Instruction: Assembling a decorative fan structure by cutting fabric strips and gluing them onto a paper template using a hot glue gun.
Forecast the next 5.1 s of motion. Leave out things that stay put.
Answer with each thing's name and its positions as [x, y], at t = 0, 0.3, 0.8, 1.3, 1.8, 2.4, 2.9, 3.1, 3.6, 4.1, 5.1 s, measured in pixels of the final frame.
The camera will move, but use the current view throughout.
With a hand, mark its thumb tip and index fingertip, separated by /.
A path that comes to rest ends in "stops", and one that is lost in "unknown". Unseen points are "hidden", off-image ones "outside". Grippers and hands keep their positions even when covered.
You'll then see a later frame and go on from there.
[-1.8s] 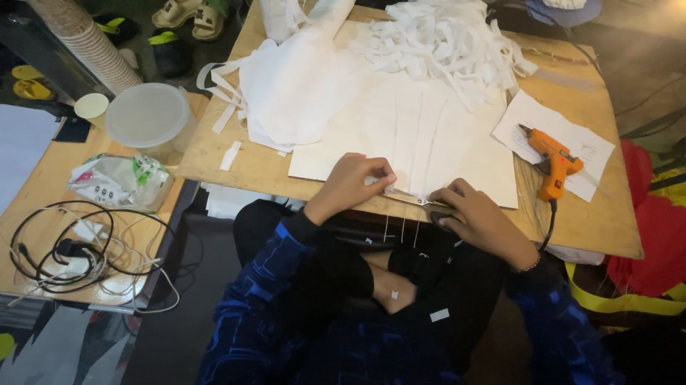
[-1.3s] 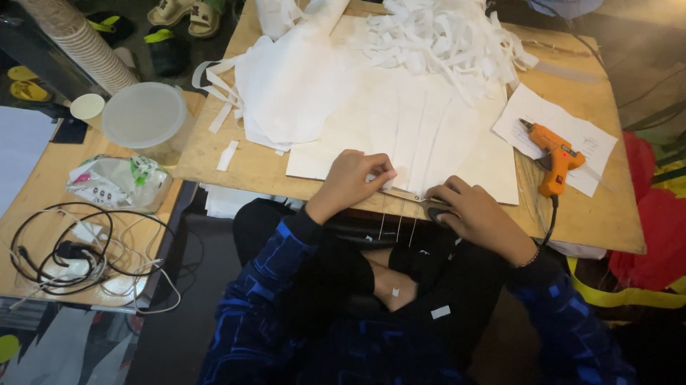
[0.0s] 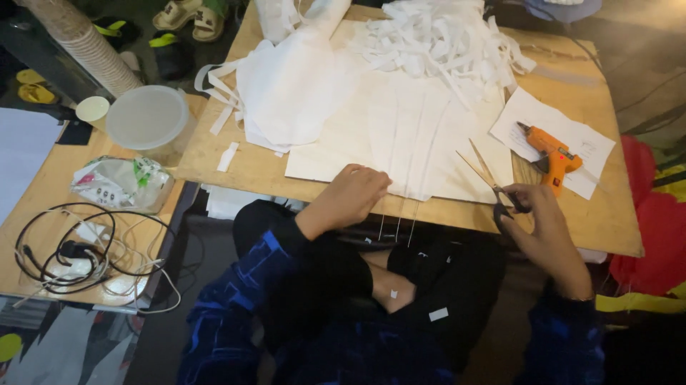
black-handled scissors: [494, 187] [489, 183] [501, 174] stops
white fabric petal with wire ribs: [416, 136] [416, 136] [416, 136] [416, 136] [418, 132] [415, 154] [427, 148] [426, 149] [434, 145] [441, 92] [464, 107]
left hand: [385, 191]/[384, 189] [389, 178]/[385, 175] [386, 159]/[383, 156] [346, 135]/[345, 113] [390, 219]/[395, 227] [389, 243]/[396, 240] [389, 254]/[400, 251] [388, 252]/[396, 248] [391, 251]/[394, 249] [389, 205]/[389, 196] [411, 209]/[409, 196]
right hand: [504, 217]/[507, 191] [489, 210]/[495, 183] [489, 189]/[503, 181] [487, 183]/[501, 185] [407, 222]/[391, 226] [411, 263]/[396, 265] [410, 274]/[399, 273] [411, 272]/[404, 261] [410, 268]/[408, 266] [416, 231]/[418, 222] [436, 207]/[436, 205]

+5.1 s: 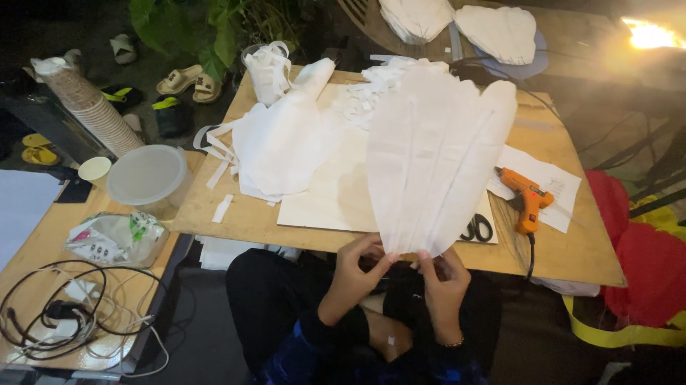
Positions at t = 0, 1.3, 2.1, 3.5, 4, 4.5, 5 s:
white fabric petal with wire ribs: [434, 160] [436, 171] [507, 325] [411, 233] [412, 237] [424, 196] [462, 80]
left hand: [396, 254]/[393, 242] [384, 254]/[385, 235] [418, 221]/[417, 217] [422, 164]/[409, 164] [420, 171]/[410, 167] [418, 167]/[408, 155] [422, 152]/[418, 137]
right hand: [420, 251]/[420, 249] [416, 263]/[417, 247] [484, 236]/[462, 221] [440, 175]/[452, 177] [438, 175]/[448, 178] [502, 191]/[447, 164] [444, 157]/[449, 153]

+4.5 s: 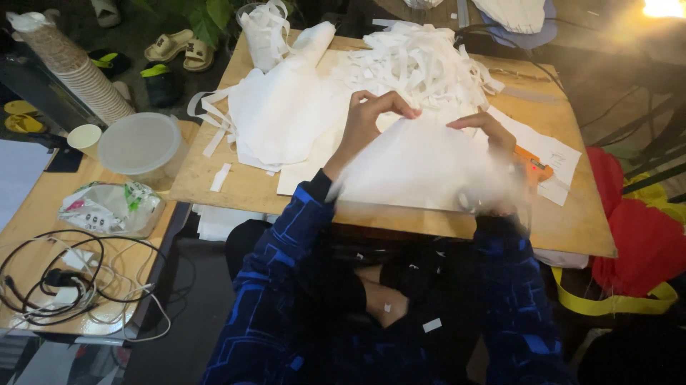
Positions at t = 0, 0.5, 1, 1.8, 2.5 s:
white fabric petal with wire ribs: [427, 163] [471, 40] [481, 39] [491, 65] [430, 72]
left hand: [422, 132]/[412, 121] [426, 117]/[423, 102] [418, 123]/[419, 110] [413, 134]/[414, 123] [407, 133]/[404, 115]
right hand: [508, 155]/[451, 130] [448, 124]/[453, 121] [445, 132]/[454, 124] [434, 142]/[448, 121] [429, 140]/[435, 129]

